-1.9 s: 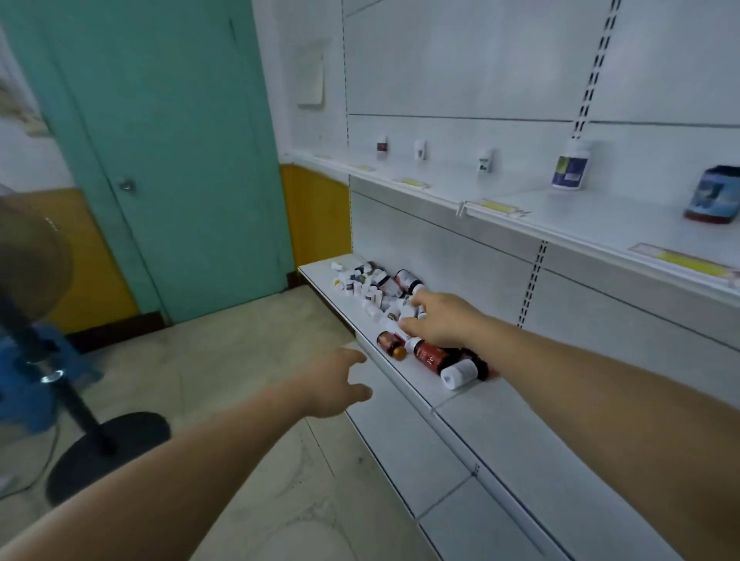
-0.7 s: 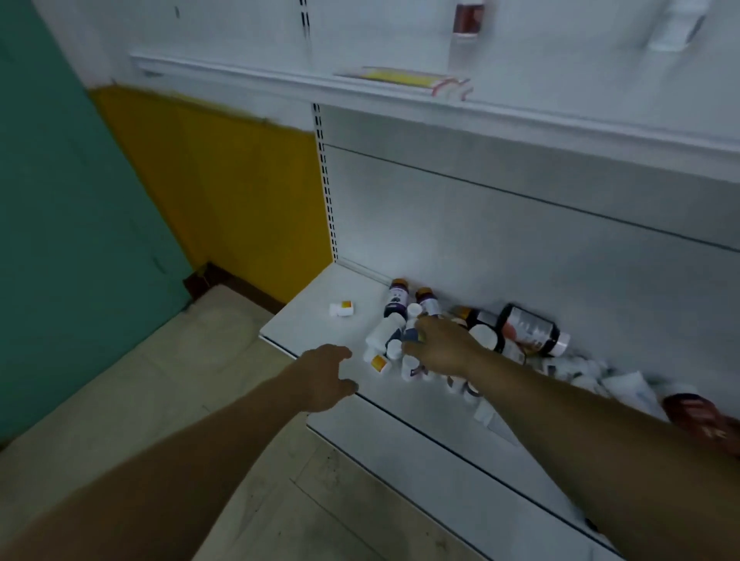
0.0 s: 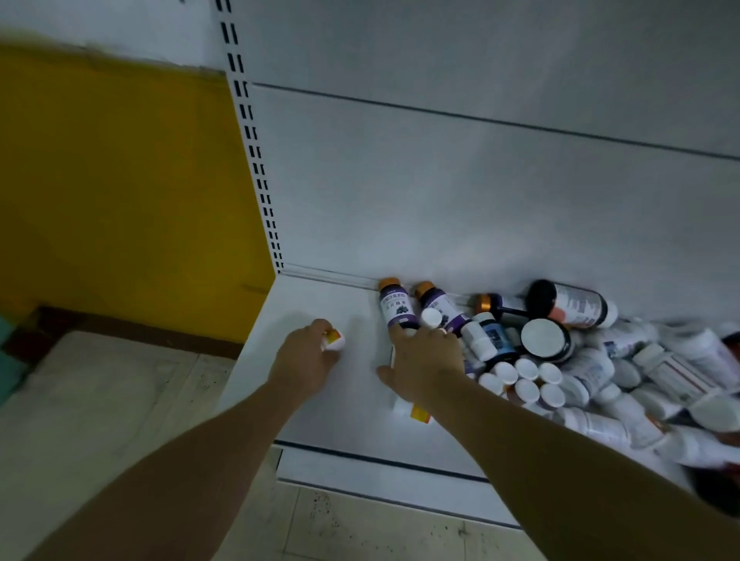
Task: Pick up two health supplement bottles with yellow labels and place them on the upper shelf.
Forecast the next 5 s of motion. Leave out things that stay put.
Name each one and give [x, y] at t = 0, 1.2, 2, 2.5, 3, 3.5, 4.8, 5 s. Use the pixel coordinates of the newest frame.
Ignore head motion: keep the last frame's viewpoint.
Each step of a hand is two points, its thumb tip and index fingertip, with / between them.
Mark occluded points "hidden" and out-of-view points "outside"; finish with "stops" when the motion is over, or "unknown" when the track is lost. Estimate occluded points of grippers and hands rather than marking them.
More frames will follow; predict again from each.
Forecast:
small white bottle with yellow label: [332, 339] hidden hidden hidden outside outside outside outside

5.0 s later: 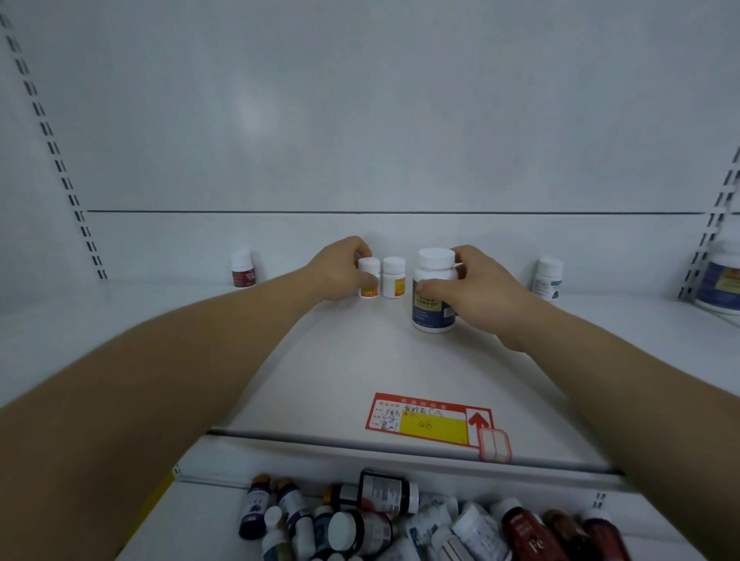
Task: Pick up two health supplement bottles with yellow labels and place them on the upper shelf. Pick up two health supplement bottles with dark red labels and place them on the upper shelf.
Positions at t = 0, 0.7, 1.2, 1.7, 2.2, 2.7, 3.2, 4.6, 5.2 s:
large white bottle with blue label: [435, 289] [450, 256] outside outside outside outside stops
left hand: [375, 282]/[370, 261] [449, 293]/[420, 252] outside outside outside outside outside/[632, 414] outside outside
right hand: [418, 279]/[435, 256] [437, 229]/[446, 228] outside outside outside outside [662, 322]/[610, 256] outside outside

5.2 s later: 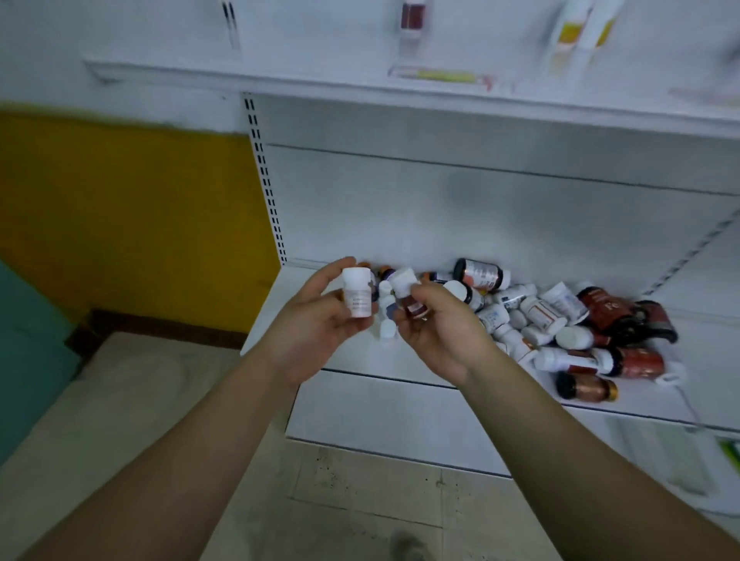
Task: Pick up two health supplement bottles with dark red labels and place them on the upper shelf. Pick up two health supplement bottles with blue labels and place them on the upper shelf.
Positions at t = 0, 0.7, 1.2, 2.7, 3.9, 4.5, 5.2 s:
small white bottle with yellow label: [357, 291] outside outside [583, 24] stops
small white bottle with dark red label: [408, 294] outside outside [631, 19] [435, 9] stops
left hand: [356, 310]/[362, 262] outside outside [578, 35]/[539, 13] [406, 54]/[384, 38] [447, 49]/[419, 14] [424, 384]/[396, 344]
right hand: [406, 288]/[395, 280] outside outside [631, 13]/outside [430, 10]/[446, 15] outside [475, 297]/[481, 273]

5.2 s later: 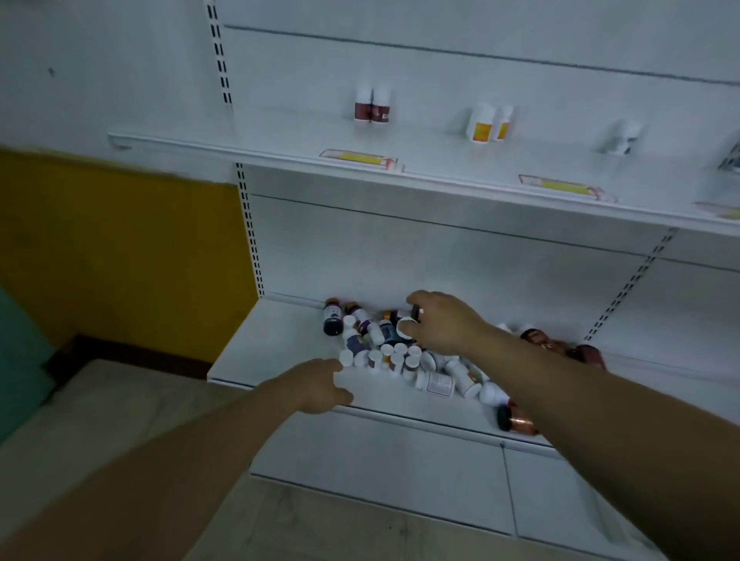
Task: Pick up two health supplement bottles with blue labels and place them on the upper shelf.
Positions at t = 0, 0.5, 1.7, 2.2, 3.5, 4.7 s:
small white bottle with yellow label: [346, 359] [348, 355] [363, 286] outside outside [502, 123]
large white bottle with blue label: [355, 341] [355, 341] [420, 306] outside outside [576, 119]
left hand: [356, 397]/[340, 363] [357, 368]/[344, 341] [356, 274]/[370, 263] outside outside [504, 129]/[506, 98]
right hand: [398, 321]/[410, 303] [374, 337]/[379, 325] [409, 291]/[404, 292] outside outside [562, 119]/[574, 84]

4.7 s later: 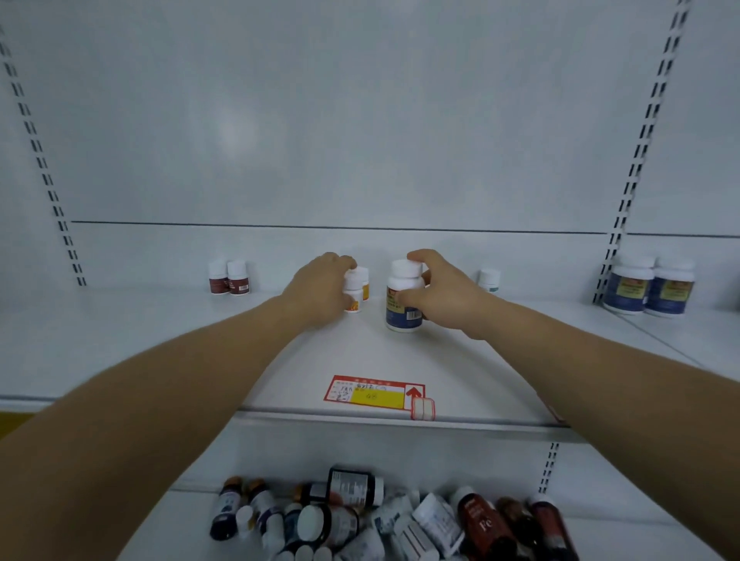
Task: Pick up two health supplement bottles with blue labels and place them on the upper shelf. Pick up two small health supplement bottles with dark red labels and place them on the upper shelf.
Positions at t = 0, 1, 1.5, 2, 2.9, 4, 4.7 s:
large white bottle with blue label: [405, 295] outside [663, 297] [653, 301] stops
left hand: [353, 298]/[353, 266] outside/[651, 332] [723, 367]/[648, 332] [717, 370]/[637, 327] outside outside outside/[79, 515]
right hand: [396, 293]/[407, 254] [731, 312]/[739, 285] [664, 295]/[658, 274] [674, 281]/[676, 238] outside/[296, 543] outside/[273, 552] outside/[142, 521]

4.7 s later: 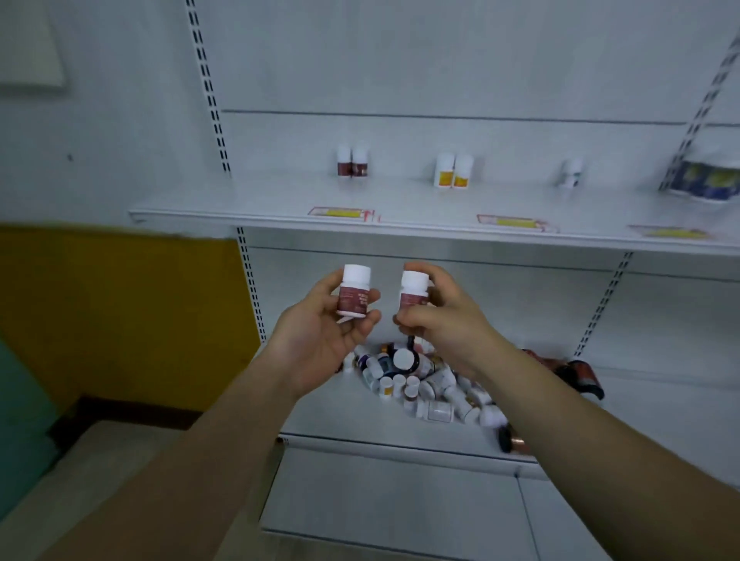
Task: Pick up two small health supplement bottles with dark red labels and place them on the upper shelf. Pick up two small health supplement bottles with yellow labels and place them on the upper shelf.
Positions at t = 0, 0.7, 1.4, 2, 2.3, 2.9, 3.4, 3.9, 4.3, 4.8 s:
small white bottle with dark red label: [354, 291] [424, 197] [324, 180] [338, 166] [342, 165] [333, 167] stops
small white bottle with dark red label: [414, 296] [497, 191] [367, 180] [361, 169] [359, 166] [349, 167] stops
small white bottle with yellow label: [386, 387] [386, 387] [386, 387] [386, 387] [386, 387] [386, 387] [386, 387] [386, 387] [382, 390] [347, 358]
small white bottle with dark red label: hidden hidden hidden hidden hidden hidden hidden [421, 386] [406, 391] [385, 356]
left hand: [341, 286]/[356, 268] [428, 199]/[425, 165] [323, 184]/[326, 163] [336, 167]/[336, 153] [345, 170]/[336, 153] [308, 215]/[314, 190] [355, 385]/[354, 375] [386, 393]/[384, 368] [385, 395]/[380, 383] [346, 361]/[344, 352]
right hand: [394, 317]/[399, 267] [491, 188]/[491, 164] [359, 177]/[361, 157] [356, 172]/[363, 155] [353, 173]/[361, 149] [334, 187]/[351, 170] [389, 320]/[402, 291] [414, 392]/[417, 378] [402, 394]/[405, 381] [387, 361]/[385, 354]

